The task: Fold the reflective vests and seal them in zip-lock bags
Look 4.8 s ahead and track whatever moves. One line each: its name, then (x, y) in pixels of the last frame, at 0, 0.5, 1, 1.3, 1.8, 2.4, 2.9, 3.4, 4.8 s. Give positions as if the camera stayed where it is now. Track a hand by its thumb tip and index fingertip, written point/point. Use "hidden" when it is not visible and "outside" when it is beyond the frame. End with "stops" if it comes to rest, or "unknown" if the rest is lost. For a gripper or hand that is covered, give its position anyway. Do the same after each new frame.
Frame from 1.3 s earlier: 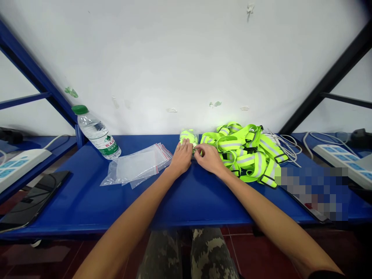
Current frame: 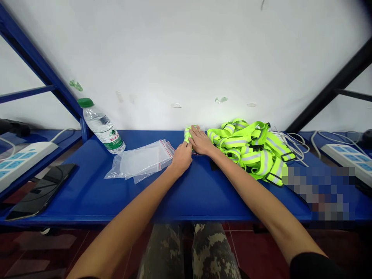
zip-lock bag with folded reflective vest: (191, 139) (191, 139) (193, 139) (195, 142) (203, 138) (184, 146) (183, 150) (178, 154) (182, 158)
left hand: (187, 151)/(190, 148) (184, 155)/(189, 152) (184, 142)/(188, 138) (195, 149)/(194, 129) (204, 137)/(206, 129) (190, 130)/(185, 133) (189, 135)/(187, 135) unknown
right hand: (189, 138)/(189, 130) (190, 142)/(190, 133) (191, 152)/(189, 141) (200, 144)/(195, 141) (217, 130)/(212, 130) (203, 140)/(202, 144) (201, 142)/(202, 145) (198, 147)/(200, 149) (198, 147)/(199, 143)

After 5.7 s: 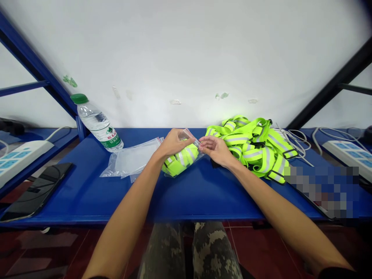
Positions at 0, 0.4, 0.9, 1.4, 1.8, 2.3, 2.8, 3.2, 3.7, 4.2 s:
right hand: (197, 149)/(199, 142) (197, 147)/(199, 141) (198, 146)/(198, 141) (197, 147)/(199, 141) (207, 137)/(203, 139) (202, 142)/(203, 143) (196, 149)/(199, 145) (197, 147)/(199, 142) (199, 150)/(201, 143) (199, 150)/(202, 145)

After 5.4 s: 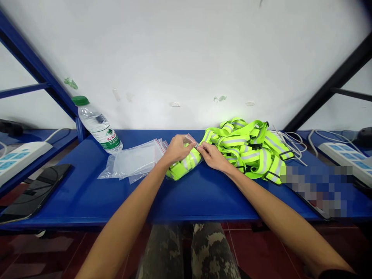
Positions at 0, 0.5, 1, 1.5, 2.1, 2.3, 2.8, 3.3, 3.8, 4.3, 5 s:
zip-lock bag with folded reflective vest: (185, 163) (186, 163) (188, 163) (196, 158) (197, 160) (197, 160) (198, 146) (198, 150) (198, 148) (200, 148) (196, 147)
left hand: (196, 143)/(196, 145) (197, 137)/(186, 149) (197, 136)/(194, 148) (198, 142)/(192, 152) (200, 145)/(197, 150) (200, 143)/(197, 153) (192, 129)/(190, 142) (195, 135)/(191, 151) (192, 132)/(190, 146) (196, 134)/(189, 141) (189, 132)/(184, 139)
right hand: (197, 147)/(203, 154) (197, 147)/(201, 154) (196, 147)/(200, 153) (203, 139)/(207, 145) (202, 139)/(206, 149) (203, 139)/(207, 149) (214, 133)/(211, 136) (199, 139)/(202, 142) (201, 137)/(206, 141) (203, 135)/(203, 139) (197, 141)/(201, 138)

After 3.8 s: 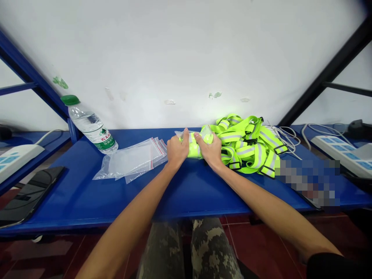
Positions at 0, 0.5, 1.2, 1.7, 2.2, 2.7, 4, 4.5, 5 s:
zip-lock bag with folded reflective vest: (194, 145) (195, 145) (191, 144) (180, 133) (182, 128) (183, 130) (183, 130) (183, 130) hidden
neon reflective strap vest with black buckle: (230, 134) (230, 134) (230, 134) (230, 134) (230, 134) (229, 132) (192, 132) (208, 93) (188, 116)
stack of empty clear zip-lock bags: (132, 160) (132, 160) (132, 160) (130, 161) (139, 157) (141, 160) stops
left hand: (188, 129)/(186, 144) (192, 131)/(185, 138) (184, 129)/(180, 136) (168, 141)/(166, 132) (169, 144)/(170, 132) (188, 142)/(189, 139) (164, 115)/(165, 121) (164, 128)/(160, 127) (172, 136)/(167, 123)
right hand: (196, 134)/(202, 138) (199, 132)/(199, 136) (193, 138)/(196, 136) (184, 131)/(188, 121) (182, 139)/(181, 128) (211, 138)/(212, 137) (199, 140)/(199, 125) (235, 60)/(229, 71) (193, 66)/(196, 70)

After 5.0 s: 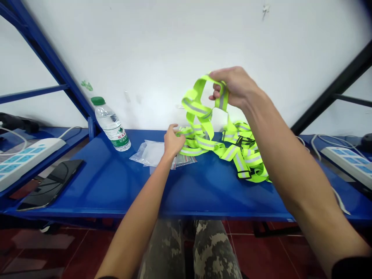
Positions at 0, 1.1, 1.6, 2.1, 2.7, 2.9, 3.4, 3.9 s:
neon reflective strap vest with black buckle: (201, 119) (218, 102) (207, 141) (213, 132) (207, 149) (208, 146) (209, 146) (210, 135)
right hand: (209, 75)/(211, 78) (285, 21)/(264, 22) (236, 162)/(223, 155) (232, 105)/(224, 108) (222, 160)/(221, 156) (224, 157)/(222, 154) (229, 146)/(221, 143) (242, 118)/(239, 113)

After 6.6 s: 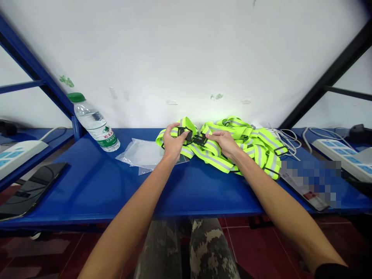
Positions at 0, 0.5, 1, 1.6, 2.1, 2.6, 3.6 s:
neon reflective strap vest with black buckle: (205, 145) (204, 145) (203, 147) (205, 147) (203, 137) (207, 137) (210, 128)
left hand: (189, 133)/(181, 125) (191, 135)/(185, 129) (193, 137)/(186, 129) (193, 137)/(189, 129) (180, 131)/(178, 120) (175, 127)/(179, 125) (174, 131)/(173, 127)
right hand: (204, 137)/(205, 138) (205, 135)/(207, 136) (201, 136)/(203, 139) (201, 135)/(203, 137) (230, 129)/(224, 120) (224, 121)/(228, 112) (242, 101)/(247, 95)

